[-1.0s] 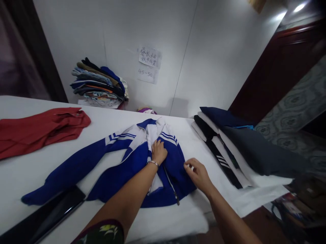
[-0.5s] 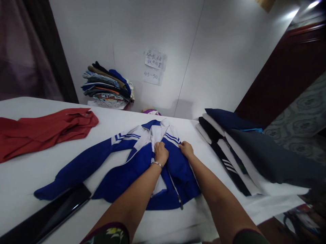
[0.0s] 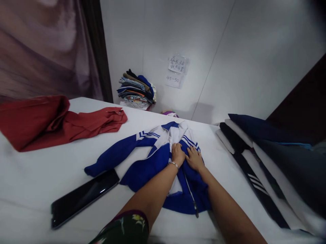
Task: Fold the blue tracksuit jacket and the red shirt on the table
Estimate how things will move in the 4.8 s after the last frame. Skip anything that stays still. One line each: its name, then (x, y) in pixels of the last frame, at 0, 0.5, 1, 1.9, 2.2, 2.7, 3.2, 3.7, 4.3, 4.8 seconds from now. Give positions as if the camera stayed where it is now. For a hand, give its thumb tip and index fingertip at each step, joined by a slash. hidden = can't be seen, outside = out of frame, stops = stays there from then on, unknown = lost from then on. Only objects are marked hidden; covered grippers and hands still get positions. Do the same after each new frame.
blue and white tracksuit jacket: (167, 164) (167, 165) (166, 167) (152, 165) (171, 158) (177, 165) (175, 162) (173, 163) (173, 163) (169, 167)
left hand: (179, 151)/(182, 147) (159, 149)/(157, 143) (148, 155)/(147, 155) (136, 146)/(131, 151) (187, 163)/(186, 163) (135, 144)/(131, 139) (126, 123)/(127, 123) (151, 145)/(149, 144) (159, 147)/(156, 142) (159, 149)/(155, 142)
right hand: (186, 154)/(187, 148) (184, 154)/(187, 148) (174, 136)/(174, 135) (155, 115)/(157, 116) (177, 122)/(176, 122) (176, 148)/(173, 143) (165, 201)/(158, 188) (155, 216)/(152, 195) (167, 176)/(162, 167) unknown

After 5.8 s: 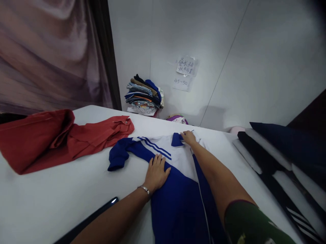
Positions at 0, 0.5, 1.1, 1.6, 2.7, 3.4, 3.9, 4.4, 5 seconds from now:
blue and white tracksuit jacket: (180, 186) (181, 185) (181, 186) (182, 188) (180, 188) (180, 188) (180, 185) (180, 185) (187, 193)
right hand: (181, 134)/(183, 135) (199, 136)/(198, 136) (173, 144)/(173, 137) (191, 134)/(189, 130) (196, 134)/(194, 134) (187, 140)/(188, 141) (189, 138)/(190, 137) (187, 138)/(187, 136) (173, 158)/(175, 149)

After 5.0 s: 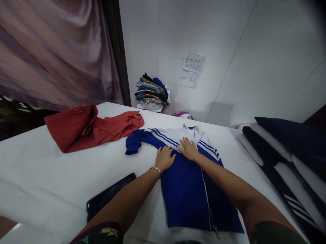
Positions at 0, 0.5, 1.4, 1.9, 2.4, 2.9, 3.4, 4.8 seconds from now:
blue and white tracksuit jacket: (190, 176) (191, 172) (190, 170) (190, 173) (189, 176) (191, 178) (196, 175) (202, 171)
right hand: (178, 147)/(180, 140) (178, 179)/(182, 165) (178, 180)/(182, 165) unknown

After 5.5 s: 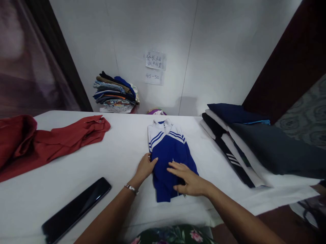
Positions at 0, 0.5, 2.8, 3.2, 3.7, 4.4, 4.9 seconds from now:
blue and white tracksuit jacket: (171, 159) (171, 159) (163, 169) (160, 168) stops
left hand: (157, 158)/(153, 154) (166, 166)/(162, 161) (135, 166)/(137, 154) (149, 183)/(149, 170) (144, 186)/(148, 173) (145, 184)/(144, 176) (143, 176)/(140, 177)
right hand: (175, 190)/(167, 170) (189, 167)/(195, 157) unknown

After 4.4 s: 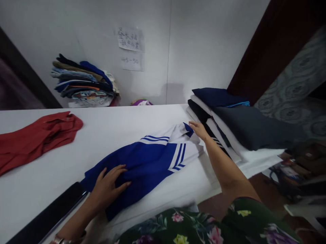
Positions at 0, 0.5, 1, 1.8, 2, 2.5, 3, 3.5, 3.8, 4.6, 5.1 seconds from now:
blue and white tracksuit jacket: (145, 163) (144, 162) (143, 164) (150, 164) (150, 163) (148, 165) (150, 163) (148, 161) (159, 151) (176, 143) (178, 145)
left hand: (128, 181)/(127, 173) (124, 174)/(122, 175) (125, 176)/(123, 175) (94, 203)/(91, 196) (93, 197)/(94, 194) (108, 176)/(104, 175) (111, 174)/(103, 169) (115, 165)/(98, 154) (149, 138)/(140, 123) (190, 156)/(190, 146) (163, 130)/(163, 129)
right hand: (188, 126)/(187, 124) (196, 141)/(197, 138) (194, 139)/(196, 134) (146, 172)/(144, 160) (146, 172)/(145, 159) (144, 170)/(142, 157) (121, 187)/(119, 172) (122, 170)/(126, 152) (154, 137)/(144, 135) (194, 128)/(186, 131) (204, 144)/(207, 138)

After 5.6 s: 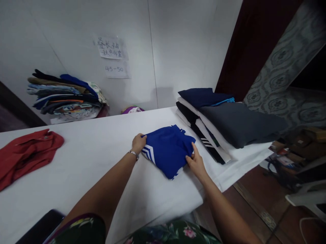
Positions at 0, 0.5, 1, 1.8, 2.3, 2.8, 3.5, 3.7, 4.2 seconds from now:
blue and white tracksuit jacket: (169, 150) (167, 152) (167, 151) (168, 149) (158, 160) (159, 164) (160, 164) (158, 164) (158, 157)
left hand: (146, 136)/(146, 137) (158, 134)/(157, 131) (160, 137)/(157, 134) (159, 148)/(158, 146) (146, 157)/(148, 153) (140, 169)/(145, 168) unknown
right hand: (185, 157)/(190, 143) (181, 148)/(183, 136) (181, 147)/(182, 140) (189, 154)/(187, 152) unknown

